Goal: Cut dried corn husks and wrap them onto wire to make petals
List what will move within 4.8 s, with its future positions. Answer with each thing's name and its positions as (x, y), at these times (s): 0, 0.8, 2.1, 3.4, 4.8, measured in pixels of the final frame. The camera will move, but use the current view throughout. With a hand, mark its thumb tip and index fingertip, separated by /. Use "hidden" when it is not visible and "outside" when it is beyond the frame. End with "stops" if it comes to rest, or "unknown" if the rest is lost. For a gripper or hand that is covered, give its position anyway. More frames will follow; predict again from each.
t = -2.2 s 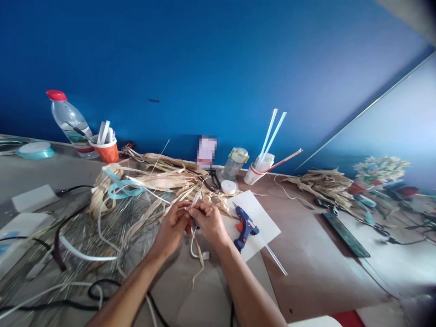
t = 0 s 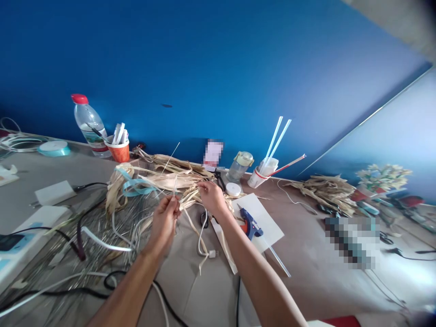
wire stem with a wrapped husk tip: (174, 193) (175, 191) (177, 191) (182, 196) (189, 198)
wide piece of dried corn husk: (225, 247) (225, 247) (225, 247) (225, 247) (217, 232)
thin strip of corn husk: (203, 243) (203, 243) (203, 243) (204, 190) hidden
left hand: (180, 197)/(179, 199) (179, 198)/(180, 200) (182, 202)/(181, 199) (187, 201)/(185, 207) (194, 204)/(194, 211)
right hand: (202, 187)/(196, 185) (186, 175)/(184, 177) (214, 198)/(207, 197) (211, 183)/(209, 188) (219, 224)/(217, 207)

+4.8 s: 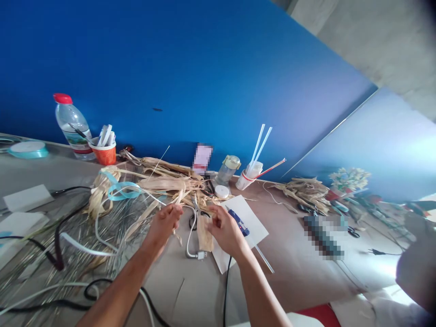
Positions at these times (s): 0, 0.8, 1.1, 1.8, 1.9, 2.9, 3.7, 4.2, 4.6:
wire stem with a wrapped husk tip: (178, 201) (167, 201) (172, 204) (171, 204) (170, 204) (170, 206) (156, 200) (144, 201) (149, 202)
wide piece of dried corn husk: (205, 233) (177, 202) (181, 205) (180, 205) (178, 205) (190, 207) (176, 197) (162, 190) (167, 193)
black-handled scissors: (197, 216) (197, 216) (200, 215) (219, 210) (217, 210) (204, 205) (211, 200) (190, 228) (188, 228)
left hand: (183, 206)/(183, 213) (180, 206)/(177, 213) (179, 209)/(174, 216) (179, 207)/(177, 214) (179, 206)/(178, 212) (185, 208)/(182, 212) (173, 200)/(167, 208) (161, 196)/(158, 206) (164, 199)/(164, 206)
right hand: (207, 225)/(206, 209) (217, 195)/(216, 193) (200, 218)/(202, 214) (216, 215)/(215, 209) (215, 212)/(214, 203) (194, 211)/(197, 202) (201, 211)/(202, 202) (189, 243)/(187, 237) (178, 240)/(181, 236)

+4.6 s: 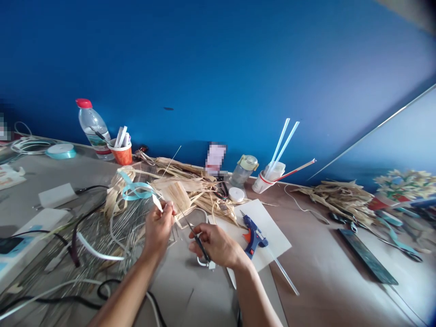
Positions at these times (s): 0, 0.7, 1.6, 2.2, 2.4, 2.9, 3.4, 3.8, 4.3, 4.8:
wide piece of dried corn husk: (176, 197) (179, 200) (180, 201) (179, 201) (176, 201) (178, 201) (181, 206) (182, 205) (178, 204) (182, 203)
black-handled scissors: (196, 238) (193, 233) (190, 232) (190, 233) (190, 234) (190, 235) (194, 232) (193, 231) (191, 230) (194, 226)
left hand: (174, 202)/(173, 210) (176, 203)/(175, 217) (177, 204)/(176, 216) (176, 204)/(175, 216) (176, 204)/(174, 216) (176, 202)/(171, 216) (185, 206)/(178, 216) stops
right hand: (186, 248)/(190, 243) (183, 240)/(183, 237) (181, 241)/(181, 238) (179, 240)/(182, 238) (180, 243)/(183, 239) (182, 245)/(184, 240) (182, 239)/(183, 234) (182, 235)/(181, 233) (179, 235)/(181, 233) (192, 229)/(188, 235)

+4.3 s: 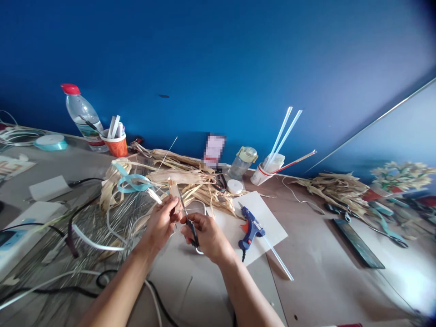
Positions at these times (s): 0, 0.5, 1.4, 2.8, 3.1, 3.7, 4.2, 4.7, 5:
wire stem with a wrapped husk tip: (156, 198) (158, 198) (164, 198) (169, 199) (179, 205) (156, 194) (150, 196) (180, 202) (171, 198)
wide piece of dried corn husk: (176, 196) (180, 195) (180, 197) (202, 207) (201, 210) (184, 193) (175, 191) (203, 206) (192, 200)
black-handled scissors: (189, 222) (191, 218) (203, 209) (224, 198) (219, 200) (192, 214) (218, 203) (213, 203) (206, 209)
left hand: (182, 197)/(175, 208) (183, 199)/(176, 210) (187, 201)/(184, 207) (189, 201)/(192, 207) (197, 211)/(191, 219) (183, 199)/(177, 203) (177, 196)/(172, 204) (200, 211)/(195, 216) (194, 206)/(188, 211)
right hand: (177, 227)/(179, 225) (190, 221)/(186, 227) (194, 215)/(194, 205) (214, 201)/(220, 194) (209, 204)/(215, 196) (187, 223)/(188, 212) (207, 205)/(211, 199) (205, 205)/(210, 199) (197, 212)/(200, 204)

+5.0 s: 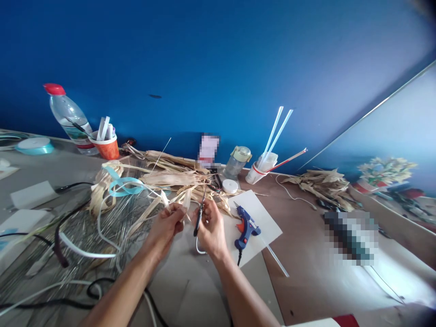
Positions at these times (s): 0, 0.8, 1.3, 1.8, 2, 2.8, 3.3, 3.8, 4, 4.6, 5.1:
wire stem with a wrapped husk tip: (166, 201) (155, 199) (155, 199) (155, 199) (155, 200) (156, 199) (150, 201) (143, 200) (145, 200) stops
wide piece of dried corn husk: (187, 202) (179, 197) (178, 196) (177, 197) (176, 197) (188, 207) (175, 208) (169, 206) stops
black-handled scissors: (201, 211) (183, 219) (183, 218) (185, 217) (190, 215) (208, 203) (194, 217) (191, 219) stops
left hand: (189, 208)/(183, 213) (182, 205)/(176, 207) (182, 203)/(176, 207) (181, 203)/(175, 208) (180, 202)/(177, 206) (183, 204)/(180, 206) (172, 198)/(169, 201) (166, 196)/(163, 200) (167, 196)/(165, 200) stops
right hand: (192, 214)/(195, 206) (183, 229)/(180, 220) (184, 228)/(181, 216) (186, 226)/(182, 216) (187, 222)/(186, 215) (198, 209)/(204, 201) (191, 225)/(191, 215) (191, 234)/(192, 226) (191, 234)/(197, 234) stops

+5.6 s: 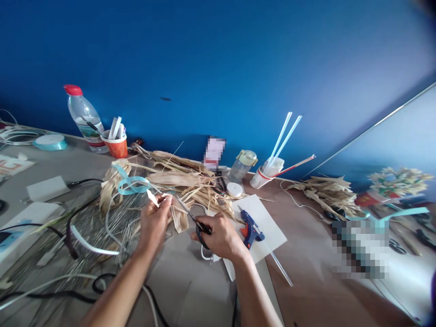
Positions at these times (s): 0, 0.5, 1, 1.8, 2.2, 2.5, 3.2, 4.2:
wire stem with a wrapped husk tip: (153, 199) (151, 199) (150, 199) (149, 199) (149, 199) (149, 199) (161, 198) (172, 203)
wide piece of dried corn husk: (175, 204) (175, 204) (175, 205) (175, 204) (174, 204) (174, 203) (182, 205) (195, 219)
black-handled scissors: (196, 222) (200, 222) (196, 224) (196, 224) (196, 224) (197, 223) (215, 203) (215, 210)
left hand: (173, 196)/(171, 198) (170, 195)/(169, 201) (170, 196)/(170, 201) (171, 196)/(170, 201) (170, 196)/(170, 200) (170, 196)/(169, 200) (181, 200)/(175, 200) (193, 209)/(197, 215)
right hand: (194, 233)/(202, 236) (196, 232)/(201, 232) (195, 236)/(202, 238) (194, 236)/(200, 238) (193, 235)/(200, 238) (194, 235)/(201, 237) (206, 213)/(212, 198) (216, 216)/(221, 196)

